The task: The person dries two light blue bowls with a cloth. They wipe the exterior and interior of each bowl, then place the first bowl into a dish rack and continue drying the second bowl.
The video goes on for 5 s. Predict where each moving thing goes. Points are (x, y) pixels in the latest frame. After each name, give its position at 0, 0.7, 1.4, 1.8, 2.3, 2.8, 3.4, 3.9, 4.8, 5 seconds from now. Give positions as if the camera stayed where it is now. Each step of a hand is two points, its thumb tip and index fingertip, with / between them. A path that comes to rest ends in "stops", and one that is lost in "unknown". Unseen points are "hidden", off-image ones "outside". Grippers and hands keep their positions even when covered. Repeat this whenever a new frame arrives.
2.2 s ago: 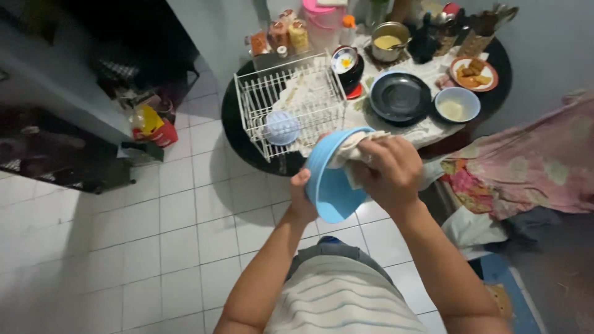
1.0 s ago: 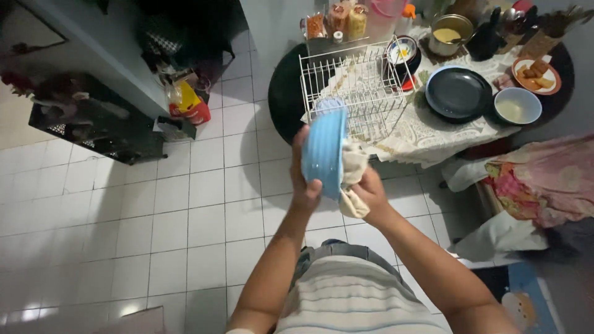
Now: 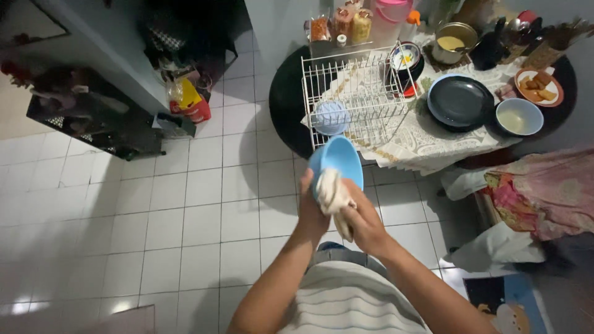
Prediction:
light blue plastic bowl: (337, 168) (329, 195) (333, 203) (339, 192) (354, 179) (356, 180) (362, 189) (351, 179) (342, 161) (359, 151)
off-white drying cloth: (334, 196) (363, 165) (371, 182) (365, 189) (399, 192) (390, 164) (397, 168) (333, 204) (355, 194) (399, 150)
left hand: (309, 167)/(325, 159) (320, 184)/(337, 153) (332, 203)/(351, 169) (320, 212)/(335, 156) (309, 162)/(340, 160) (352, 202)/(349, 207) (343, 209)/(342, 226) (348, 192)/(340, 218) (320, 153)/(339, 152) (351, 148)/(350, 163)
right hand: (346, 198)/(333, 183) (351, 173)/(363, 155) (361, 184)/(366, 173) (354, 194)/(355, 190) (393, 188)/(402, 185) (398, 177)/(385, 151) (390, 172)/(375, 147) (331, 231)/(333, 196) (342, 204)/(356, 185) (392, 164)/(370, 158)

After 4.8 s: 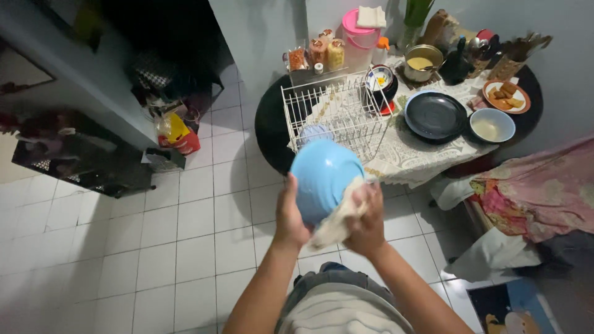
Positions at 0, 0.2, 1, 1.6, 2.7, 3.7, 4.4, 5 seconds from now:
light blue plastic bowl: (326, 181) (342, 170) (334, 190) (329, 217) (338, 186) (338, 192) (341, 202) (332, 185)
off-white drying cloth: (344, 212) (380, 166) (363, 162) (359, 204) (339, 191) (378, 192) (367, 182) (328, 193)
left hand: (303, 175)/(323, 173) (334, 168)/(335, 183) (317, 181)/(321, 172) (318, 205)/(326, 220) (330, 191)/(337, 212) (305, 179)/(325, 183) (344, 213)/(334, 222) (310, 182)/(332, 188)
right hand: (333, 222)/(344, 203) (374, 180)/(355, 176) (352, 165)/(351, 163) (355, 210)/(355, 194) (337, 204)/(350, 181) (374, 197)/(368, 180) (361, 186)/(359, 165) (322, 224)/(326, 193)

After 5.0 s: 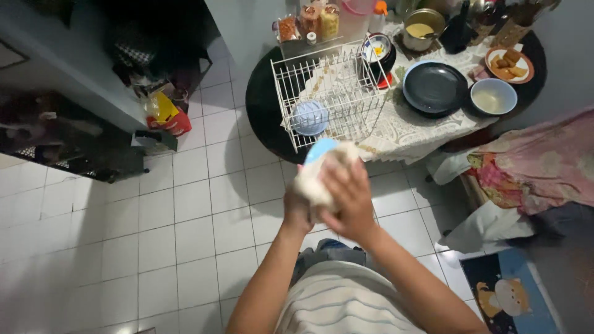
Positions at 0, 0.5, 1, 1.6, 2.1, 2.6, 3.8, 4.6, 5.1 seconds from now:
light blue plastic bowl: (327, 167) (337, 190) (331, 190) (333, 182) (352, 173) (332, 161) (341, 169) (353, 168) (338, 175)
off-white drying cloth: (322, 175) (367, 164) (341, 169) (341, 178) (389, 165) (324, 194) (323, 187) (387, 194) (360, 207)
left hand: (303, 165)/(327, 170) (312, 172)/(326, 181) (293, 187)/(324, 193) (323, 179)/(326, 185) (336, 181)/(332, 210) (300, 146)/(325, 171) (292, 154)/(338, 168) (302, 166)/(314, 167) (322, 177)/(311, 150)
right hand: (316, 208)/(321, 176) (366, 177)/(358, 168) (344, 192)/(340, 163) (337, 209)/(336, 176) (380, 160)/(383, 139) (321, 216)/(314, 212) (315, 221)/(310, 196) (377, 193)/(382, 173) (359, 215)/(354, 203)

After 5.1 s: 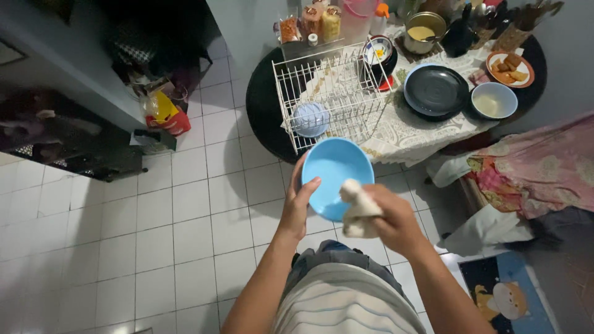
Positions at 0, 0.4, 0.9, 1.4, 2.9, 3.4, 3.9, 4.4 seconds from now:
light blue plastic bowl: (337, 177) (335, 187) (341, 187) (331, 178) (362, 185) (353, 209) (346, 185) (340, 178)
off-white drying cloth: (358, 210) (351, 164) (354, 173) (337, 185) (353, 184) (359, 172) (340, 215) (373, 174)
left hand: (321, 180)/(309, 153) (332, 196)/(324, 156) (342, 194)/(334, 157) (326, 181)/(319, 149) (340, 187)/(339, 161) (336, 170)/(341, 165) (322, 180)/(321, 160) (321, 196)/(337, 181)
right hand: (358, 218)/(353, 206) (345, 182)/(338, 168) (350, 176)/(369, 161) (334, 188)/(332, 173) (355, 173)/(357, 159) (354, 191)/(348, 182) (346, 217)/(342, 204) (368, 195)/(378, 161)

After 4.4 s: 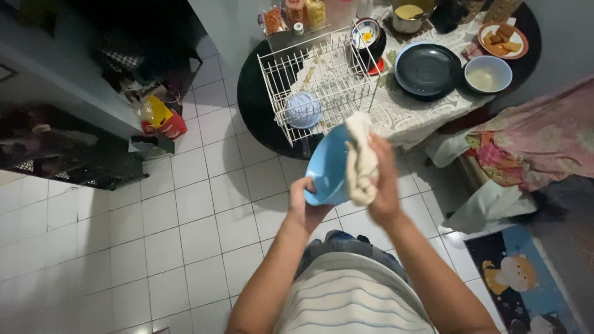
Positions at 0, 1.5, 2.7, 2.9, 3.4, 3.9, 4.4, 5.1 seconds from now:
light blue plastic bowl: (332, 167) (333, 164) (342, 173) (343, 175) (342, 176) (339, 171) (337, 181) (338, 186)
off-white drying cloth: (360, 160) (320, 184) (334, 186) (328, 183) (355, 150) (348, 146) (337, 157) (348, 159)
left hand: (314, 186)/(329, 170) (302, 169)/(327, 169) (297, 173)/(344, 177) (297, 187)/(330, 183) (338, 156)/(331, 180) (328, 142)/(342, 167) (314, 143)/(341, 162) (311, 150)/(347, 155)
right hand: (357, 181)/(364, 146) (320, 214)/(315, 191) (331, 211)/(329, 174) (332, 216)/(325, 177) (354, 155)/(361, 125) (358, 152)/(351, 133) (334, 178)/(343, 143) (351, 172)/(350, 146)

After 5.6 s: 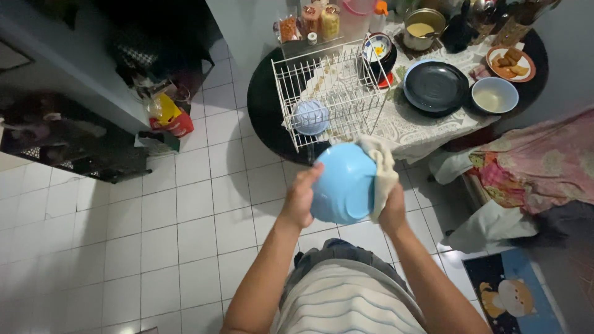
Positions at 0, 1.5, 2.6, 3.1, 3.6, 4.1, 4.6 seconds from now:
light blue plastic bowl: (344, 183) (325, 164) (325, 170) (333, 199) (343, 178) (336, 198) (345, 182)
off-white drying cloth: (382, 173) (362, 186) (345, 192) (332, 173) (373, 178) (337, 174) (391, 168)
left hand: (323, 162)/(329, 171) (285, 146)/(305, 144) (289, 153)/(309, 150) (300, 171)/(340, 184) (344, 203)/(321, 217) (312, 177)/(333, 176) (311, 157)/(324, 160)
right hand: (371, 184)/(367, 172) (342, 199)/(353, 174) (339, 214)/(342, 187) (329, 193)/(329, 163) (369, 165)/(353, 152) (326, 202)/(338, 166) (389, 171)/(379, 163)

